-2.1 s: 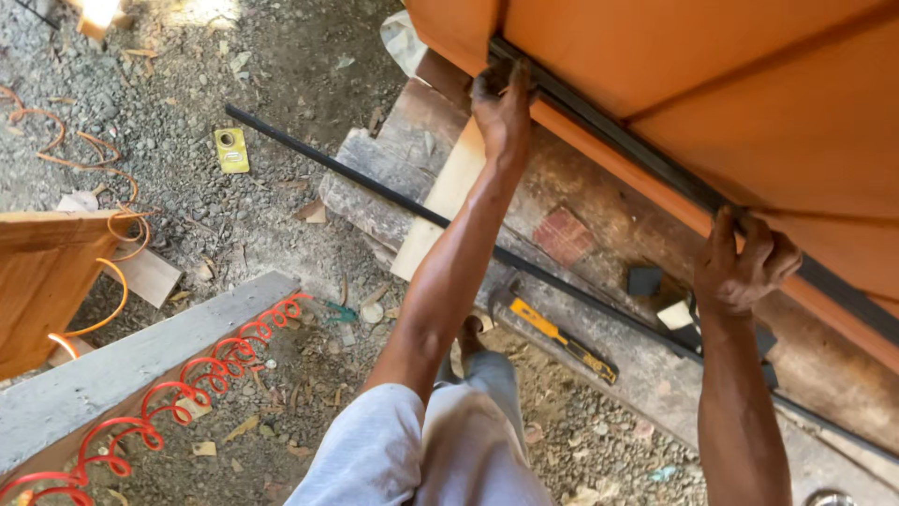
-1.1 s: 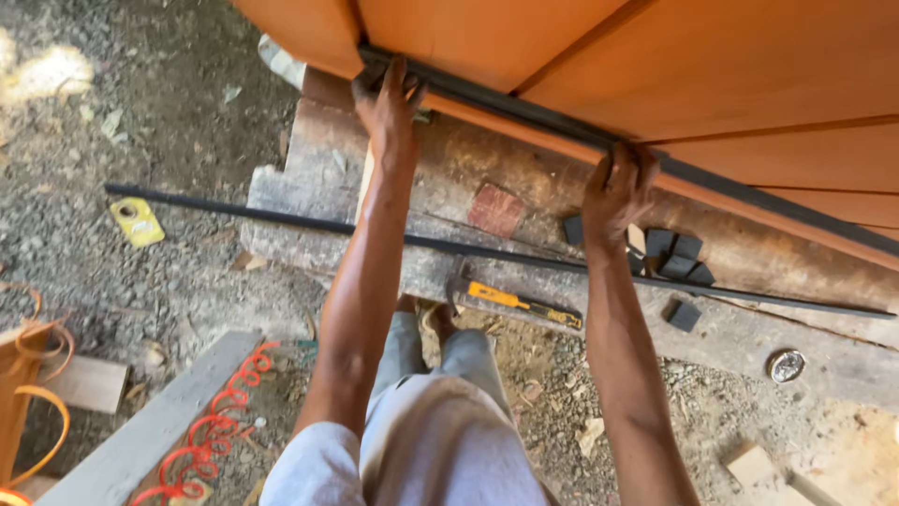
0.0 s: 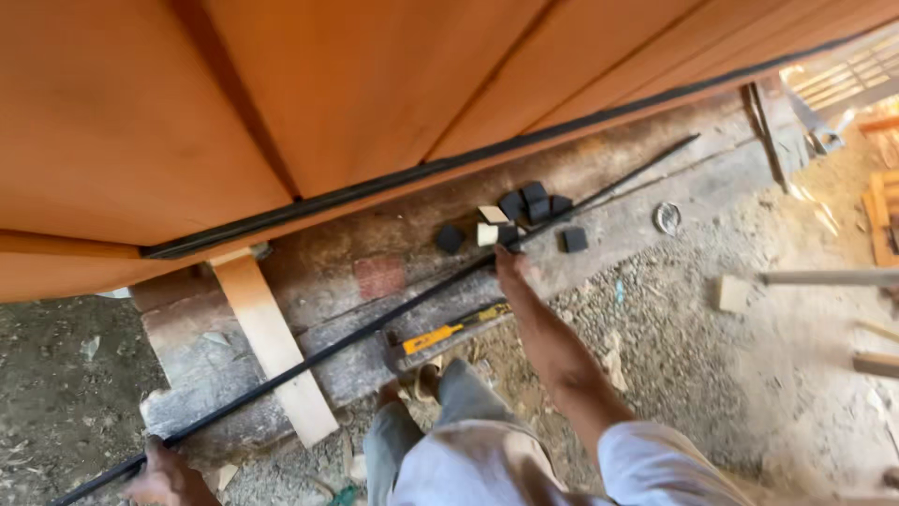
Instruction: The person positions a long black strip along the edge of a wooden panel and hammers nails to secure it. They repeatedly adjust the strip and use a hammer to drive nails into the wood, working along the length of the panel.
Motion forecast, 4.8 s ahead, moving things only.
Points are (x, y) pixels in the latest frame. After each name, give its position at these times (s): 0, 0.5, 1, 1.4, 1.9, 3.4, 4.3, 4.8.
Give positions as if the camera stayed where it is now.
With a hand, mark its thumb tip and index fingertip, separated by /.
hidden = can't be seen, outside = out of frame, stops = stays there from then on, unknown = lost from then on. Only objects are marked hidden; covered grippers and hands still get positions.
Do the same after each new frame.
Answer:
long black strip: (419, 299) (495, 263) (547, 201) (549, 189) (487, 195) (415, 171) (458, 161) (465, 161)
right hand: (487, 222)/(500, 237) (619, 192)/(611, 192) (726, 94)/(730, 94) (738, 84)/(747, 83) (699, 96)/(709, 89) (639, 87)/(645, 85) (515, 148)/(519, 141) (291, 210)/(327, 180)

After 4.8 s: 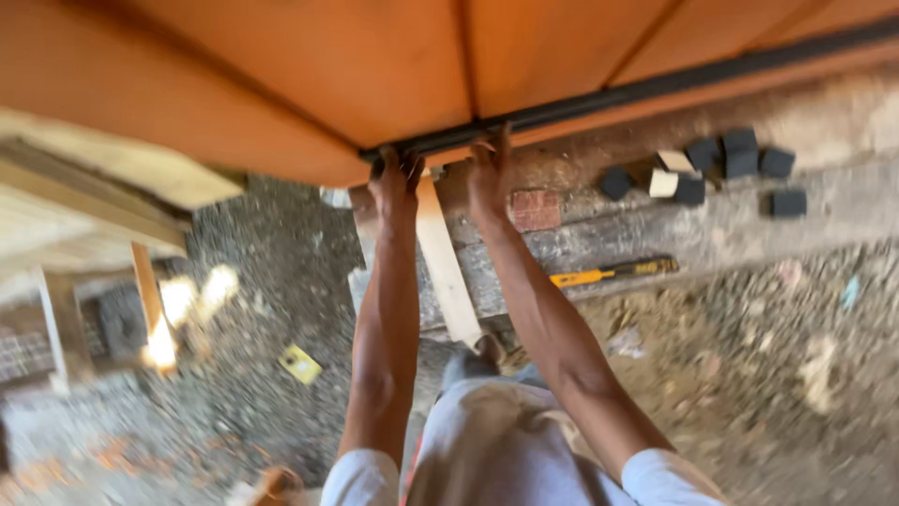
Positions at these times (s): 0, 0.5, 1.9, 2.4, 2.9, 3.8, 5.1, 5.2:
long black strip: (660, 86) (651, 87) (571, 120) (522, 131) (518, 127) (512, 118) (531, 114) (537, 107)
yellow-handled claw hammer: (593, 275) (593, 275) (593, 275) (582, 336) (394, 251) (386, 195) (380, 170) (390, 158)
left hand: (383, 136)/(391, 136) (387, 140)/(400, 163) (513, 111)/(552, 108) (520, 109)/(561, 112) (505, 100)/(552, 97) (515, 84)/(564, 90) stops
right hand: (476, 137)/(510, 111) (461, 136)/(504, 122) (597, 296)/(608, 262) (569, 347)/(585, 355) (374, 252)/(391, 243) (357, 194)/(397, 207) (358, 176)/(397, 186) (359, 172)/(399, 182)

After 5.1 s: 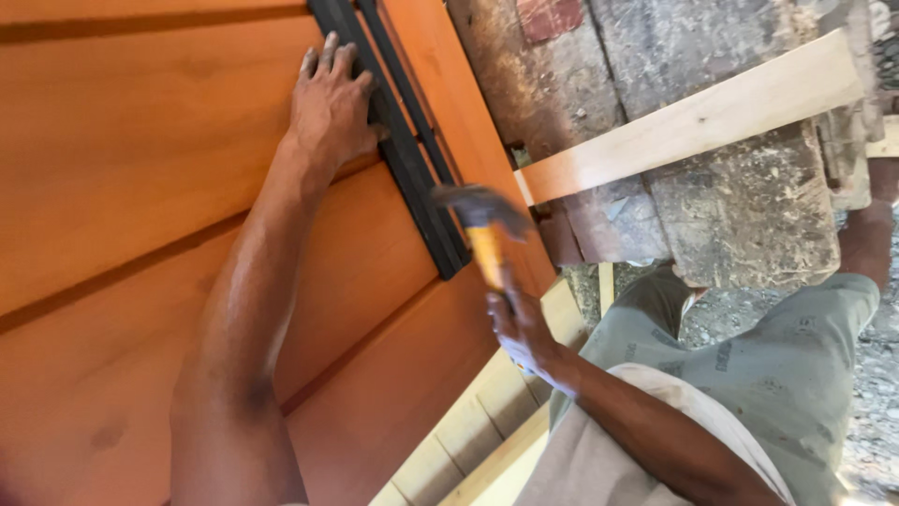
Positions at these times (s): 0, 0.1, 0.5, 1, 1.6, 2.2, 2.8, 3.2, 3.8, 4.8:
long black strip: (382, 119) (373, 115) (371, 108) (337, 15) outside outside (329, 28) (329, 28) outside outside
yellow-handled claw hammer: (493, 270) (478, 259) (491, 263) (586, 244) outside (556, 44) outside outside (568, 21) (379, 33)
left hand: (381, 136)/(369, 78) (379, 137)/(368, 77) (381, 137)/(369, 77) (395, 114)/(378, 69) (396, 81)/(377, 38) (388, 101)/(364, 26) (549, 211)/(513, 210) (474, 174)/(441, 140) (386, 126)/(361, 67) (390, 128)/(355, 55)
right hand: (495, 296)/(506, 253) (490, 295)/(497, 253) (492, 297)/(500, 254) (587, 274)/(594, 231) outside (558, 90)/(571, 32) (670, 5)/outside outside (581, 52)/(580, 22) (386, 70)/(394, 47)

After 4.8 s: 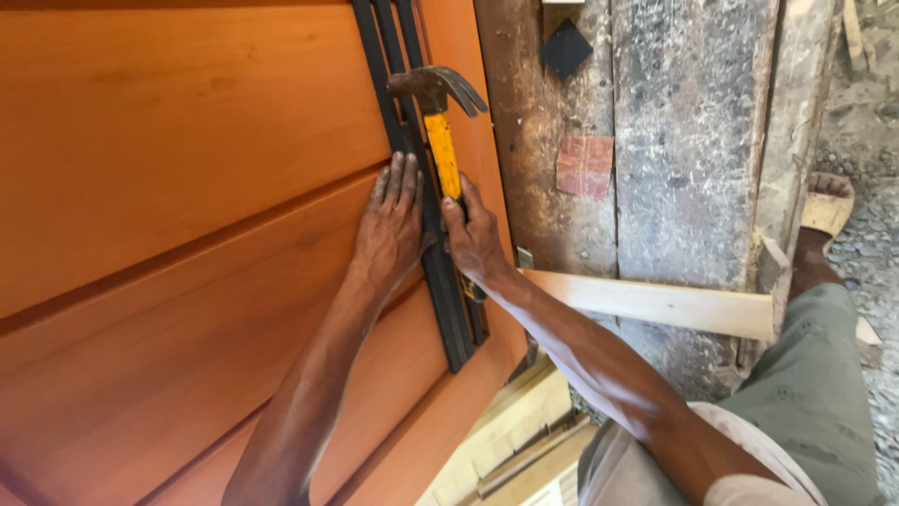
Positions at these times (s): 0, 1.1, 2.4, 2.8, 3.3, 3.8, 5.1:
long black strip: (385, 91) (384, 90) (386, 218) stops
short black strip: (434, 246) (434, 246) (434, 246) (434, 246) (431, 269) (432, 264) (440, 157)
yellow-handled claw hammer: (449, 176) (472, 170) (613, 201) (495, 190) stops
left hand: (434, 235)/(417, 170) (435, 234)/(417, 171) (544, 344)/(521, 332) (520, 360)/(490, 354) (518, 359)/(490, 351) (515, 362)/(487, 354) (487, 298)/(492, 283)
right hand: (447, 202)/(454, 172) (464, 202)/(472, 172) (683, 194)/(679, 166) (498, 167)/(487, 139) (463, 129)/(442, 85) (461, 132)/(449, 99) outside

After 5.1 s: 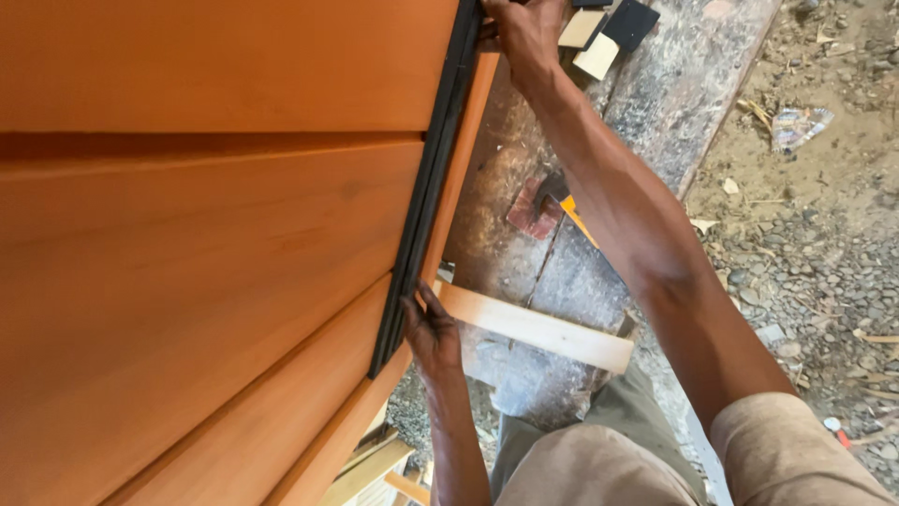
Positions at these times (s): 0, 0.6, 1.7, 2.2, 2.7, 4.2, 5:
long black strip: (448, 77) (448, 77) (438, 37) (430, 37) (432, 51) (452, 33) (452, 56)
short black strip: (438, 148) (437, 145) (439, 110) stops
yellow-handled claw hammer: (582, 222) (582, 222) (582, 222) (626, 242) (570, 239) (511, 181) (500, 186)
left hand: (402, 301)/(409, 287) (403, 303)/(408, 287) (420, 201)/(425, 160) (402, 191)/(419, 142) (404, 191)/(427, 136) (401, 203)/(426, 144) (405, 205)/(430, 151)
right hand: outside outside (474, 161)/(474, 139) (605, 247)/(613, 241) (503, 226)/(492, 201) (456, 183)/(464, 156) (462, 180)/(470, 159)

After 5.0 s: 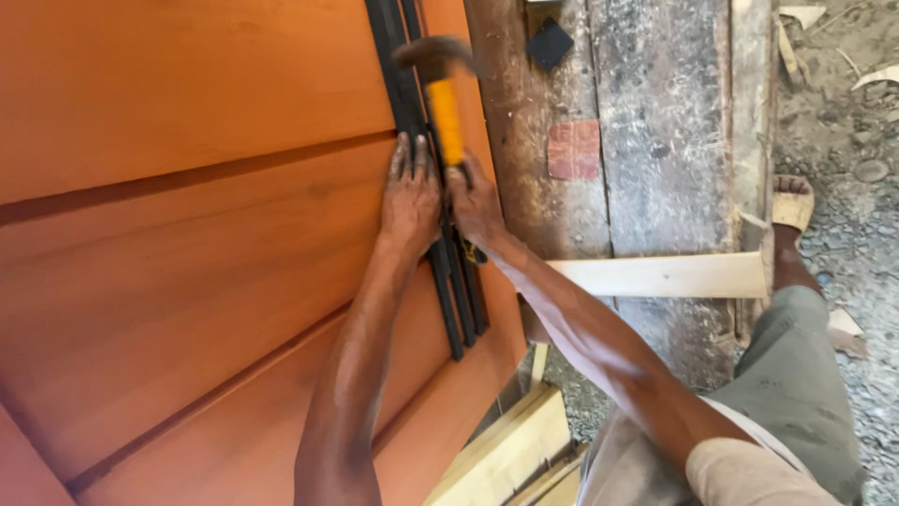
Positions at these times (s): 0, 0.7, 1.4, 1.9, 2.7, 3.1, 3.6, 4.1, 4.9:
long black strip: (388, 70) (374, 24) (381, 45) (384, 18) (395, 89) (393, 22) stops
short black strip: (413, 124) (413, 124) (413, 124) (413, 124) (413, 124) (413, 124) (413, 124) (421, 159) (409, 153)
yellow-handled claw hammer: (451, 148) (456, 134) (452, 140) (651, 156) (723, 80) (670, 12) (584, 12) stops
left hand: (436, 208)/(434, 154) (432, 210)/(427, 151) (428, 209)/(426, 156) (437, 150)/(423, 110) (493, 135)/(447, 122) (531, 253)/(512, 259) (472, 257)/(465, 299) (463, 269)/(462, 313) (464, 305)/(467, 308)
right hand: (457, 163)/(459, 142) (457, 169)/(455, 147) (455, 158)/(458, 139) (663, 180)/(678, 149) (768, 86)/(744, 67) outside (527, 14)/(520, 2) (431, 56)/(404, 26) (420, 39)/(417, 26)

